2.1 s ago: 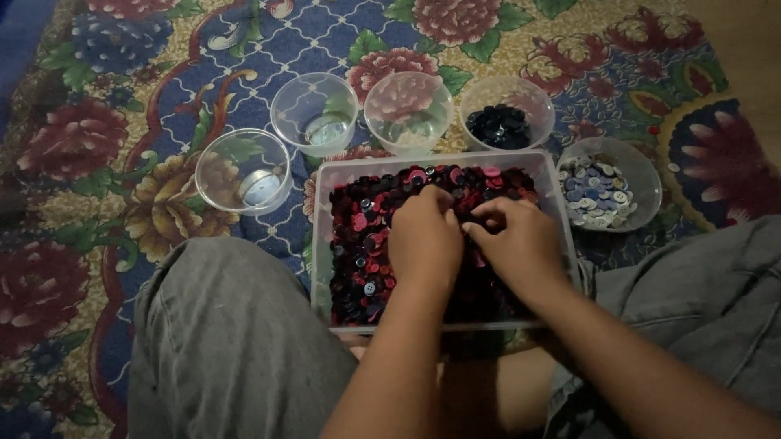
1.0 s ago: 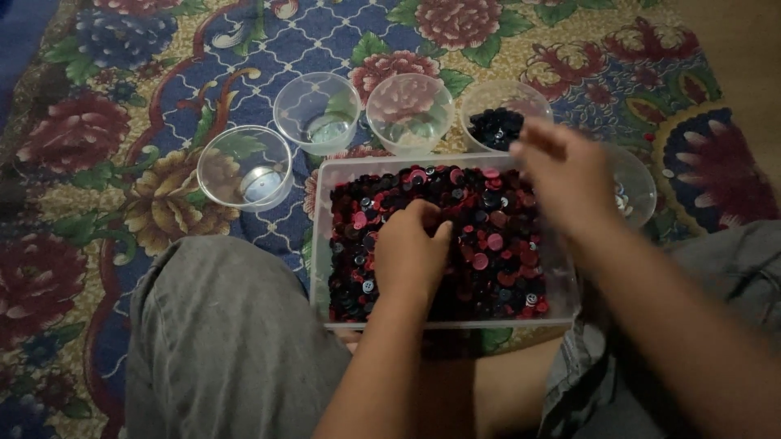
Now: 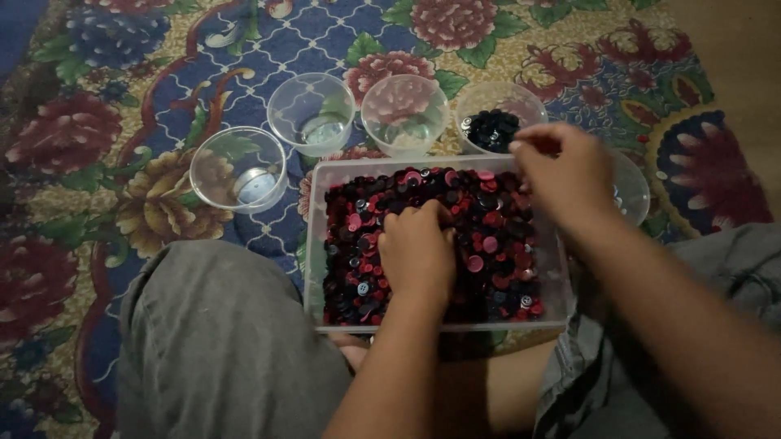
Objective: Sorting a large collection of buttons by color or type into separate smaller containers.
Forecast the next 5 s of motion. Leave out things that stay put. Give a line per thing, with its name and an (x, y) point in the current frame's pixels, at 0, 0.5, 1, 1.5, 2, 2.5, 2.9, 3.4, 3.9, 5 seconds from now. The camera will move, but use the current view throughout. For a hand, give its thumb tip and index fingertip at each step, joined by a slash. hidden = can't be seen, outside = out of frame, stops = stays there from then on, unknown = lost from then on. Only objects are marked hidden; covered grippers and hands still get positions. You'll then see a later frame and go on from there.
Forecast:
left hand: (449, 235)/(444, 226) (496, 140)/(481, 132) (456, 214)/(446, 208) (454, 234)/(448, 227) (477, 166)/(474, 169) (452, 208)/(451, 200) (445, 198)/(439, 201) (445, 201)/(440, 204) (462, 185)/(444, 195) (439, 225)/(432, 224)
right hand: (513, 157)/(514, 143) (475, 231)/(480, 226) (526, 130)/(543, 116) (487, 223)/(491, 207) (489, 220)/(495, 210) (507, 171)/(508, 180) (488, 183)/(487, 174) (481, 191)/(484, 185) (504, 156)/(505, 146) (531, 146)/(538, 127)

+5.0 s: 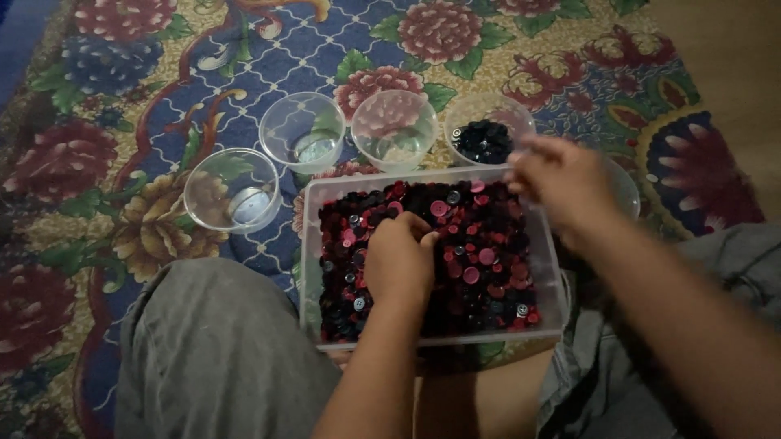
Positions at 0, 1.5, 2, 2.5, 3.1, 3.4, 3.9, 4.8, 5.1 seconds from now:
handful of red and black buttons: hidden hidden hidden hidden hidden hidden hidden (424, 219) (408, 198)
left hand: (432, 239)/(425, 238) (483, 154)/(471, 144) (456, 237)/(462, 224) (474, 171)/(469, 171) (461, 227)/(465, 213) (466, 231)/(465, 225) (403, 231)/(397, 218) (457, 233)/(416, 225) (426, 212)/(404, 206)
right hand: (518, 159)/(524, 140) (472, 229)/(480, 213) (491, 169)/(490, 166) (476, 224)/(489, 215) (482, 228)/(482, 224) (472, 226)/(477, 223) (492, 144)/(501, 140) (443, 257)/(442, 211) (489, 212)/(479, 175)

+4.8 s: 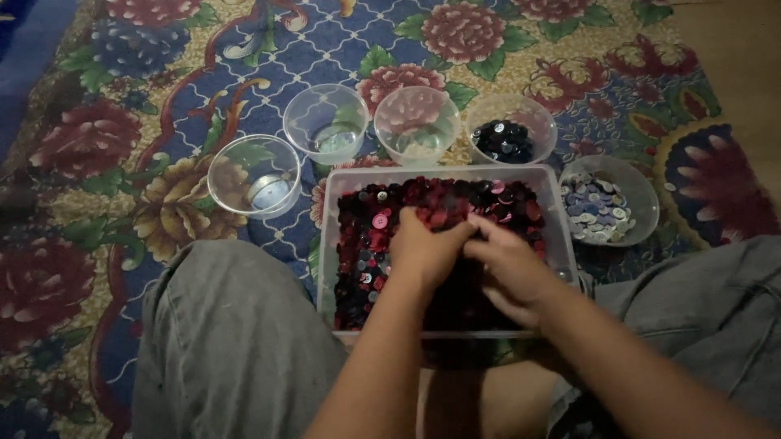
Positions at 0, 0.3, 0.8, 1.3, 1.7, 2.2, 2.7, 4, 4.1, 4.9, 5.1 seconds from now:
handful of red and black buttons: (437, 215) (422, 193) hidden hidden hidden hidden hidden hidden hidden hidden hidden
left hand: (470, 229)/(428, 221) (439, 208)/(416, 202) (445, 219)/(442, 209) (453, 222)/(448, 213) (459, 215)/(447, 209) (501, 143)/(481, 139) (458, 227)/(455, 217) (505, 155)/(488, 141) (482, 188)/(470, 179) (453, 233)/(451, 229) (466, 253)/(457, 229)
right hand: (455, 251)/(455, 207) (504, 209)/(494, 172) (513, 224)/(506, 201) (489, 227)/(491, 217) (506, 179)/(510, 179) (490, 229)/(511, 224) (504, 232)/(512, 231) (490, 238)/(502, 231) (495, 242)/(498, 231) (501, 215)/(509, 194) (488, 267)/(489, 246)

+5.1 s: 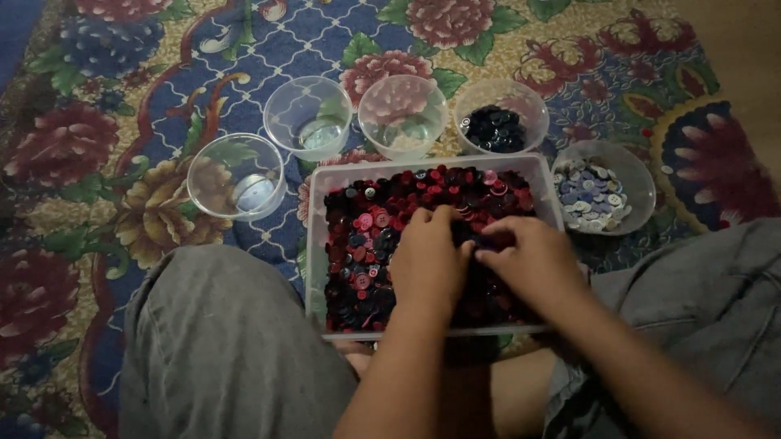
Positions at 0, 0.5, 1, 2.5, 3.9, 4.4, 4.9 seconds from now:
dark button: hidden (478, 229) (502, 163) hidden hidden hidden hidden
left hand: (464, 248)/(455, 224) (465, 236)/(458, 226) (453, 237)/(448, 231) (496, 126)/(481, 119) (452, 234)/(455, 227) (452, 193)/(455, 194) (464, 207)/(452, 200)
right hand: (487, 261)/(487, 239) (487, 238)/(488, 230) (509, 168)/(513, 167) (514, 204)/(508, 193) (494, 212)/(497, 207) (502, 220)/(496, 212) (493, 255)/(488, 241)

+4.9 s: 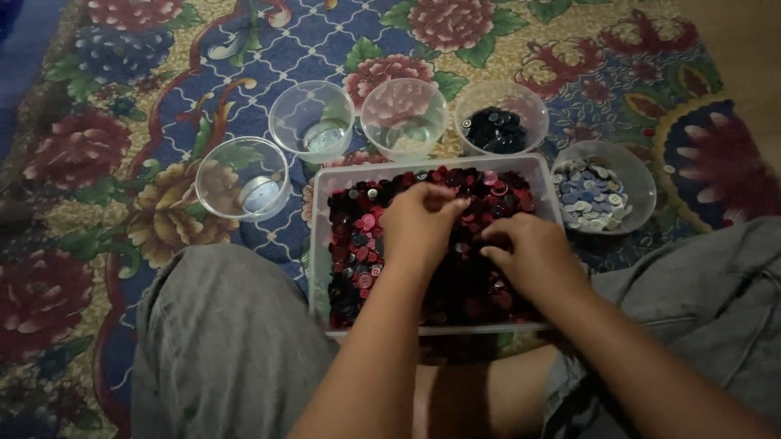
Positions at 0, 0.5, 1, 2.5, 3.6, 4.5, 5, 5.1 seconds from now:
handful of red and black buttons: hidden hidden hidden (368, 223) (420, 191) hidden hidden hidden
handful of red and black buttons: hidden hidden hidden (498, 237) (497, 212) hidden hidden hidden
left hand: (463, 207)/(451, 200) (462, 225)/(457, 217) (468, 243)/(461, 224) (387, 250)/(373, 229) (451, 209)/(399, 182) (451, 219)/(454, 203) (443, 221)/(443, 217) (442, 217)/(440, 213)
right hand: (492, 254)/(488, 240) (503, 204)/(499, 204) (519, 142)/(511, 155) (480, 258)/(482, 223) (500, 182)/(496, 184) (484, 227)/(479, 205) (479, 225)/(481, 218) (478, 227)/(480, 210)

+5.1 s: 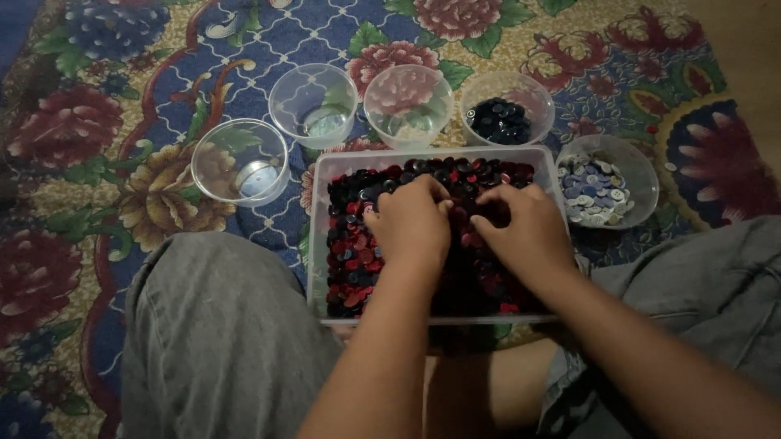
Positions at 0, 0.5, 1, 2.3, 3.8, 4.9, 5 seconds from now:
left hand: (446, 210)/(444, 205) (447, 213)/(435, 212) (477, 175)/(473, 181) (459, 202)/(458, 201) (465, 234)/(470, 221) (517, 133)/(511, 127) (520, 122)/(510, 114)
right hand: (482, 221)/(484, 203) (491, 208)/(492, 198) (526, 175)/(526, 152) (505, 217)/(508, 212) (494, 235)/(488, 222) (521, 203)/(520, 194) (507, 221)/(510, 208)

